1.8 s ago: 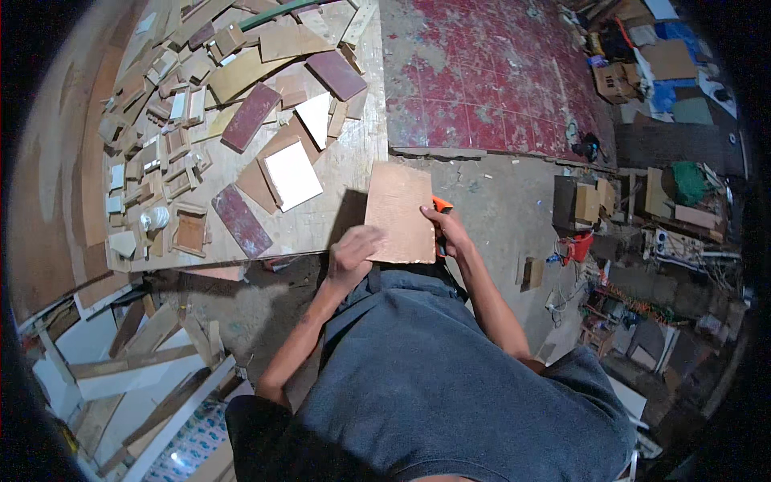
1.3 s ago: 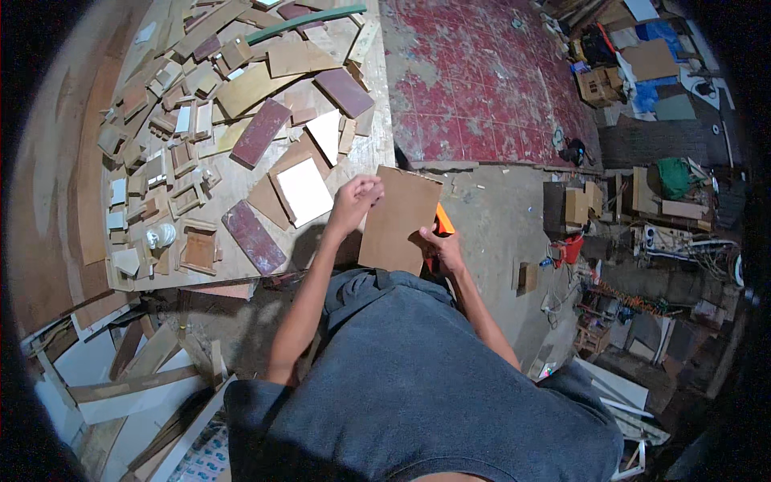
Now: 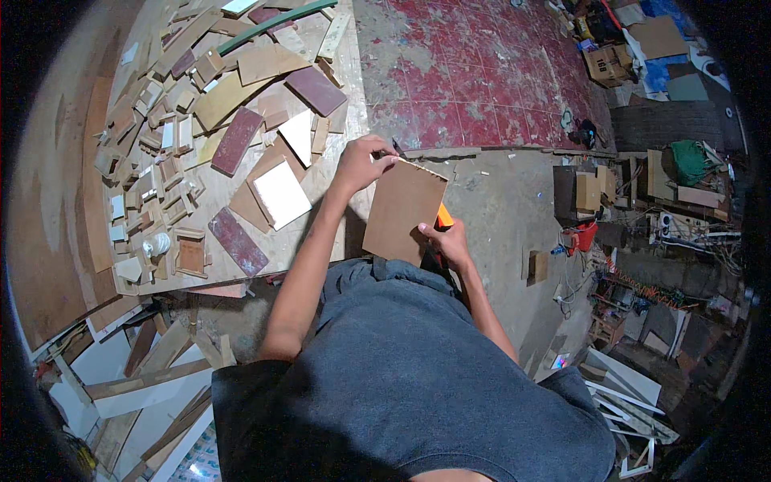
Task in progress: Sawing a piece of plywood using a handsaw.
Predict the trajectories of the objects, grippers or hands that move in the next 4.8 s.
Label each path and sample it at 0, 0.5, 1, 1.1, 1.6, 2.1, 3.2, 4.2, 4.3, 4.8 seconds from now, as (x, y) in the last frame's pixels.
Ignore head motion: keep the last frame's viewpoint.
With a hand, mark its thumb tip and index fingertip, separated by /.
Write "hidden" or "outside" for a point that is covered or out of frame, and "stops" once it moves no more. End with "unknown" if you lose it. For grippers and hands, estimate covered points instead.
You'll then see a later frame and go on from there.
short rectangular plywood piece: (404, 211) (416, 211) (412, 221) (411, 221) (408, 216) (410, 217) (422, 205) (368, 216) (368, 230) (357, 224)
orange-handled handsaw: (445, 217) (455, 225) (445, 222) (443, 220) (440, 217) (443, 218) (456, 225) (469, 207) (463, 209) (434, 211)
left hand: (395, 160)/(395, 151) (370, 130)/(374, 121) (446, 186)/(448, 179) (445, 184)/(449, 178) (440, 181)/(443, 174) (444, 177)/(443, 170) (421, 145)/(418, 145) (399, 192)/(395, 187) (390, 207)/(388, 204) (382, 205)/(382, 199)
right hand: (421, 227)/(424, 224) (432, 227)/(436, 228) (423, 227)/(429, 227) (422, 229)/(428, 228) (419, 227)/(424, 224) (422, 227)/(427, 223) (431, 225)/(436, 226) (455, 208)/(457, 218) (456, 206)/(457, 214) (428, 212)/(431, 223)

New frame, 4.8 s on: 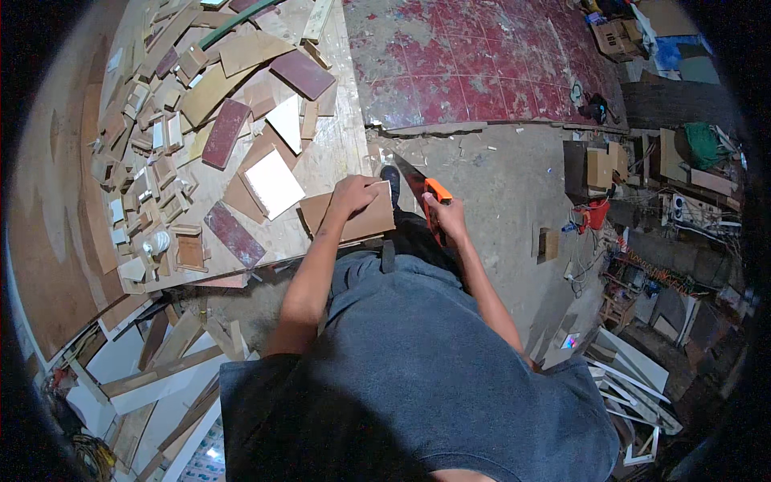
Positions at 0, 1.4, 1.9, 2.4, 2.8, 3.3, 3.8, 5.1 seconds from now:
short rectangular plywood piece: (349, 212) (338, 105) (326, 83) (316, 94) stops
orange-handled handsaw: (430, 193) (381, 151) (363, 133) (375, 140) (394, 160) (396, 168) (399, 187) (423, 214)
white panel with wooden rim: (272, 183) (269, 184) (270, 189) (271, 188) (266, 191) (282, 213) (294, 227) (300, 230)
long rectangular plywood sheet: (258, 158) (258, 158) (258, 158) (258, 158) (258, 158) (258, 158) (258, 158) (262, 173)
left hand: (376, 189)/(377, 182) (281, 202)/(257, 211) (290, 209)/(285, 225) (287, 198)/(295, 204) (287, 200)/(297, 204) (291, 239)/(294, 240) (289, 243)/(282, 243) (260, 197)/(232, 169)
right hand: (424, 194)/(428, 206) (370, 127)/(374, 135) (355, 106)/(361, 111) (364, 128)/(371, 131) (382, 147)/(388, 149) (384, 154)/(392, 161) (393, 174)/(396, 179) (422, 201)/(418, 206)

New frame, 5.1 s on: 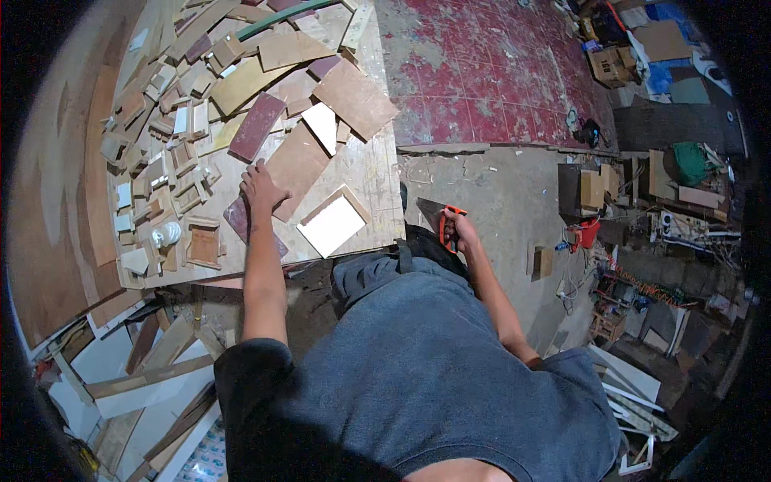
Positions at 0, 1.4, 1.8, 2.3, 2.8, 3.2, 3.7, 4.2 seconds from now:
orange-handled handsaw: (445, 223) (439, 194) (482, 196) (509, 210) (505, 216) (513, 218) (521, 221) (518, 224)
long rectangular plywood sheet: (293, 170) (320, 166) (503, 168) (565, 195) (562, 212) (558, 203) (565, 212) (545, 208)
left hand: (286, 194)/(260, 163) (262, 200)/(265, 191) (393, 200)/(395, 186) (401, 223)/(401, 226) (403, 227)/(404, 226) (390, 224)/(396, 226) (433, 204)/(433, 213) (436, 210)/(440, 217)
right hand: (444, 210)/(440, 215) (435, 188)/(438, 199) (464, 200)/(459, 201) (486, 214)/(482, 200) (486, 219)/(481, 204) (492, 215)/(491, 203) (503, 215)/(500, 205) (502, 221)/(504, 204)

